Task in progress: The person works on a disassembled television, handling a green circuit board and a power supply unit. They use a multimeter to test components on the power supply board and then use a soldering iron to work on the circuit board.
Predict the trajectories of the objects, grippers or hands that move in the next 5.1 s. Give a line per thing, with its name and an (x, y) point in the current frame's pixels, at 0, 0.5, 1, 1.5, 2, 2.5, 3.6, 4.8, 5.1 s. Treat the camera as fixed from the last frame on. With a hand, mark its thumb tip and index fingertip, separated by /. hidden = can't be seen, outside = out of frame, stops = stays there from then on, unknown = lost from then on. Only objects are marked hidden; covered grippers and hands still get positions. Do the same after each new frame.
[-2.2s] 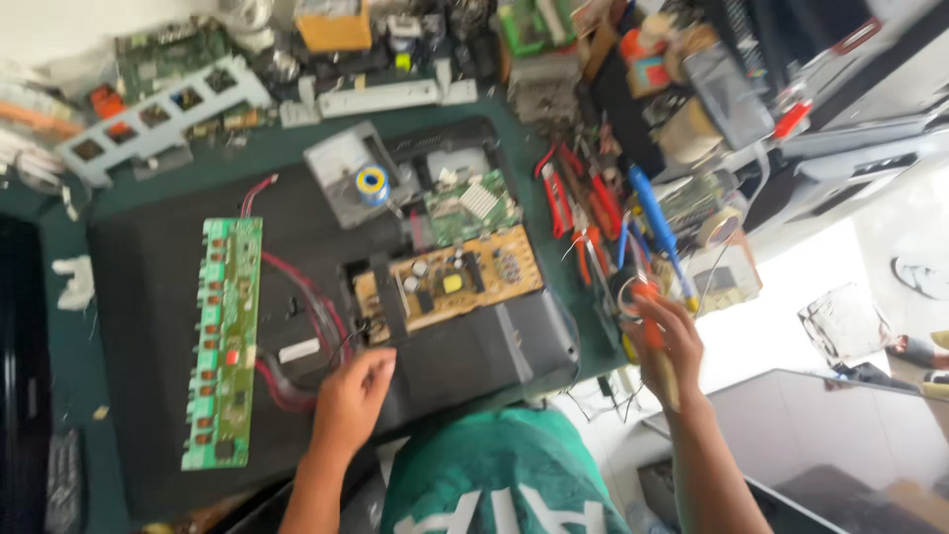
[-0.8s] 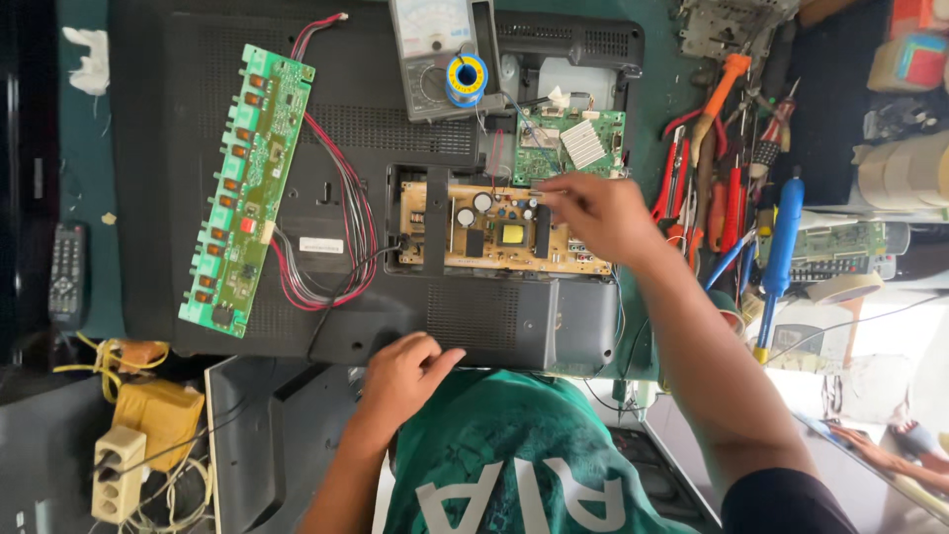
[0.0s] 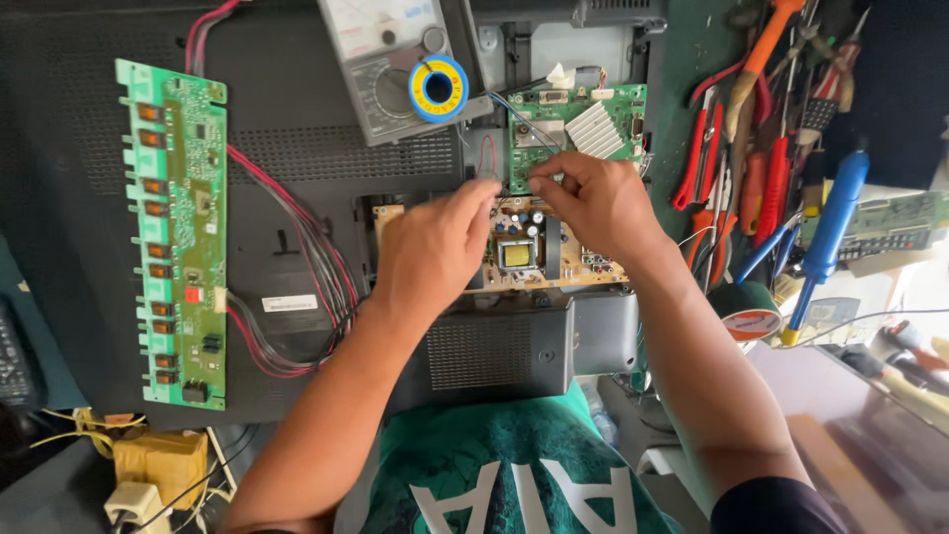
left hand: (487, 209)/(495, 192) (479, 199)/(475, 200) (481, 192)/(477, 193) (485, 187)/(486, 184) (485, 183)/(480, 186) (454, 203)/(446, 194) (371, 391)/(371, 378) (492, 413)/(501, 397) (454, 403)/(463, 387)
right hand: (540, 185)/(538, 179) (538, 201)/(534, 192) (539, 194)/(541, 193) (539, 185)/(542, 183) (538, 189)/(543, 185) (544, 189)/(544, 186) (621, 332)/(621, 323) (644, 297)/(656, 282) (619, 284)/(640, 275)

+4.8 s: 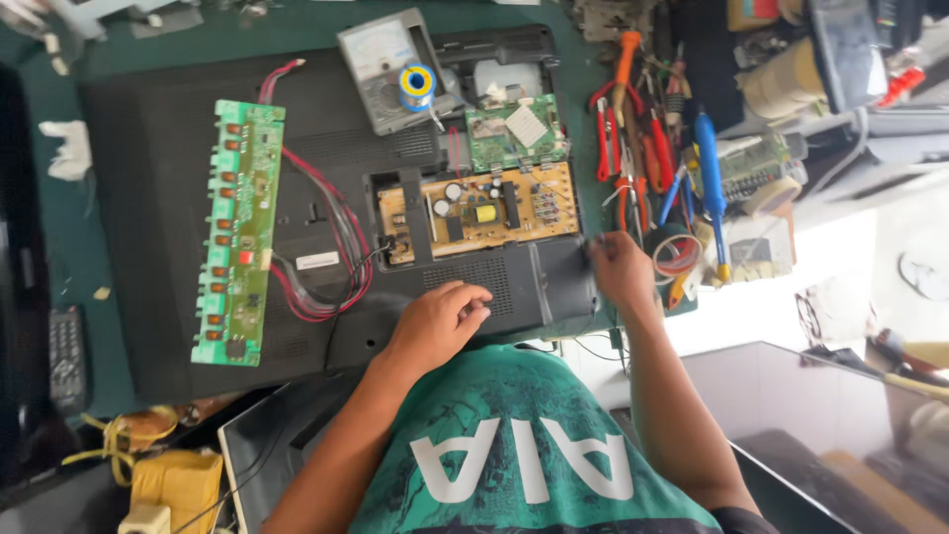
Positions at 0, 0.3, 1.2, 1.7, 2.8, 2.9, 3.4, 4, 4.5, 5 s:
long green inverter circuit board: (239, 233) (239, 233) (239, 233) (239, 233) (260, 228) (258, 225) (101, 225) (59, 224) stops
blue and yellow solder spool: (417, 85) (417, 85) (417, 85) (398, 94) (316, 151) stops
left hand: (481, 312)/(487, 300) (451, 316)/(457, 305) (506, 271)/(494, 236) (409, 107)/(401, 76) (280, 291)/(195, 262) (268, 288)/(216, 275) (122, 336)/(87, 336) (81, 387)/(35, 383) (82, 386)/(23, 381) (88, 381)/(33, 380)
right hand: (593, 248)/(601, 240) (570, 235)/(586, 232) (584, 226)/(576, 192) (590, 260)/(576, 246) (524, 263)/(519, 260) (522, 267)/(515, 261) (520, 284)/(506, 273) (522, 290)/(511, 280) stops

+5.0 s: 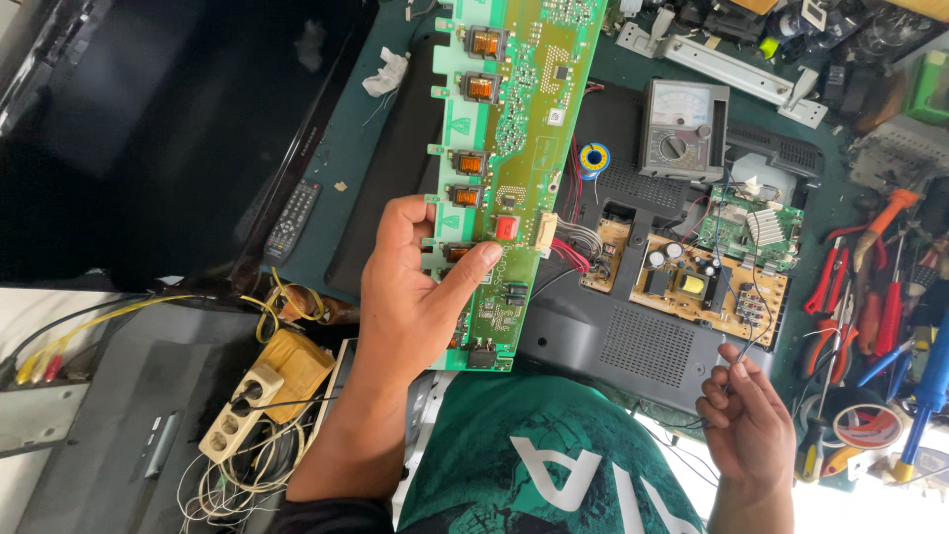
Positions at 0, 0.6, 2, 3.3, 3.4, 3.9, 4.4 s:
long green inverter circuit board: (512, 129) (516, 127) (464, 138) (454, 211) stops
left hand: (492, 249)/(448, 227) (494, 248)/(449, 221) (452, 223)/(419, 202) (689, 416)/(683, 432) (708, 393)/(711, 408) (675, 386)/(701, 393) (638, 181)/(636, 150)
right hand: (735, 370)/(724, 350) (734, 369)/(722, 350) (736, 366)/(725, 351) (737, 337)/(714, 318) (743, 417)/(708, 325) (818, 423)/(826, 427) (723, 178)/(733, 174)

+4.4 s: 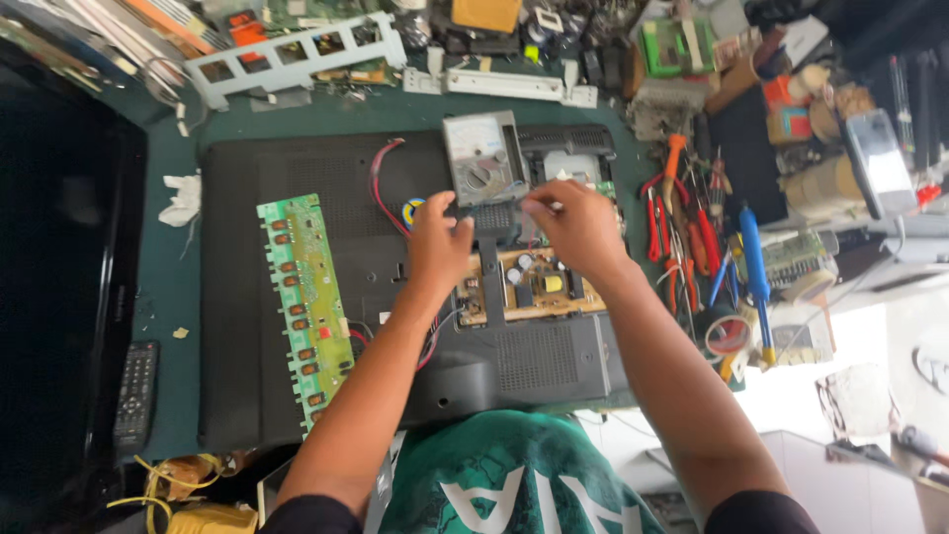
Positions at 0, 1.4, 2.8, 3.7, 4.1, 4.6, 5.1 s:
red test probe with blue lead: hidden (525, 215) hidden (515, 254) (519, 215) (523, 220) (557, 215)
black test probe with lead: hidden hidden hidden (605, 280) (571, 260) stops
left hand: (467, 222)/(452, 196) (477, 203)/(465, 186) (471, 242)/(472, 213) (535, 253)/(543, 245) (534, 214)/(535, 202) (536, 219)/(539, 211) (571, 214)/(574, 212)
right hand: (525, 205)/(531, 198) (488, 185)/(486, 171) (557, 259)/(549, 215) (619, 280)/(605, 280) (568, 261)/(567, 256) (562, 262)/(562, 255) (570, 260)/(566, 255)

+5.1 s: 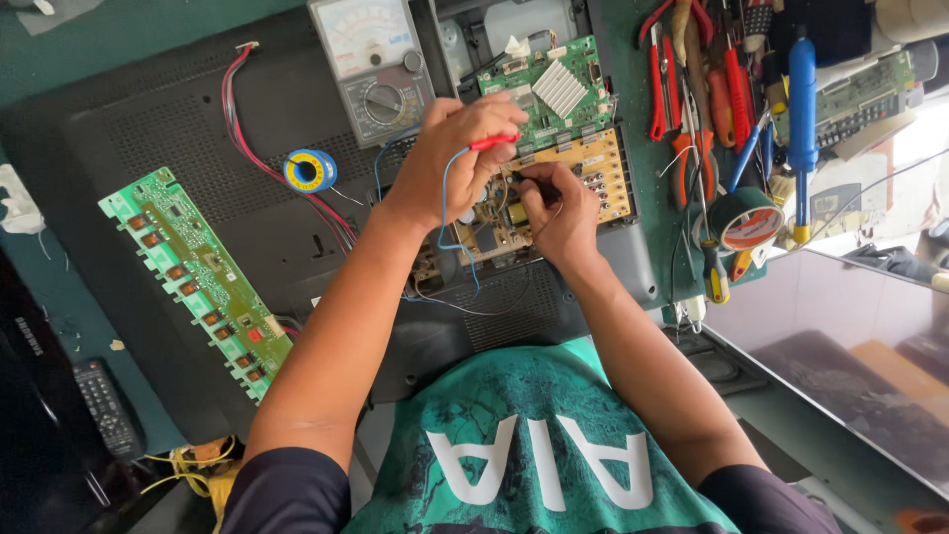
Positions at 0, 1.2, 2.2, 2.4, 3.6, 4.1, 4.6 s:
red test probe with blue lead: (492, 142) (459, 162) (463, 167) (464, 167) (464, 168) (462, 169) (470, 195)
black test probe with lead: (531, 182) (523, 185) (524, 183) (525, 183) (525, 182) (537, 183) (549, 199)
left hand: (510, 144)/(515, 137) (478, 164)/(472, 152) (484, 164)/(482, 154) (484, 163)/(483, 154) (484, 166)/(482, 154) (487, 167)/(483, 156) (501, 191)/(493, 180)

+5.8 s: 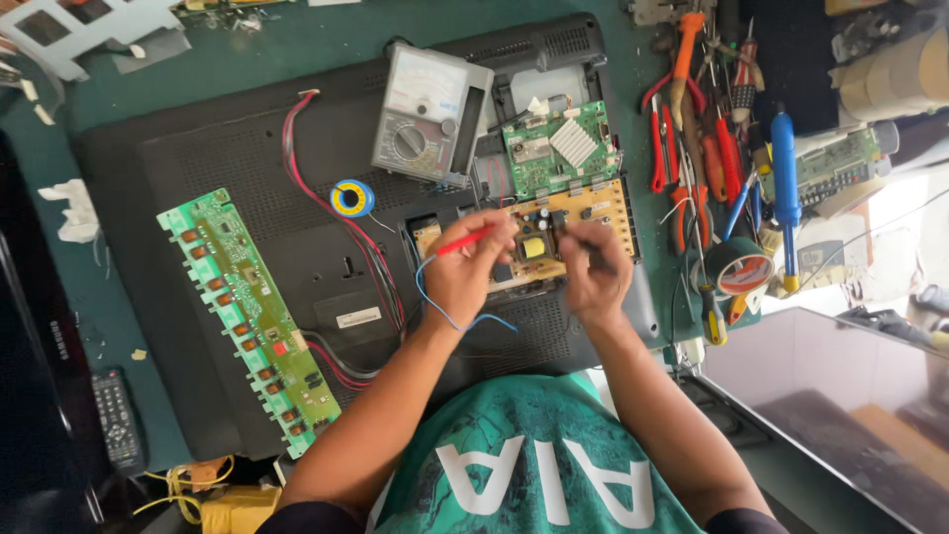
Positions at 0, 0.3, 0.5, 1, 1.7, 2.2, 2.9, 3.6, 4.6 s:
red test probe with blue lead: (466, 240) (497, 188) (484, 188) (494, 215) (501, 197) (501, 198) (497, 198) hidden hidden
black test probe with lead: (584, 246) (563, 216) (573, 207) (546, 194) (547, 195) (548, 195) (575, 210) (550, 216) (547, 213)
left hand: (510, 227)/(503, 217) (521, 187)/(523, 168) (511, 185)/(516, 171) (488, 207)/(516, 189) (520, 196)/(521, 183) (517, 196)/(519, 183) (512, 196)/(517, 188) stops
right hand: (568, 239)/(573, 226) (551, 214)/(553, 207) (564, 201)/(552, 194) (528, 197)/(534, 186) (531, 193)/(541, 184) (529, 193)/(540, 184) (565, 209)/(557, 196) (538, 214)/(534, 208) (538, 213)/(536, 209)

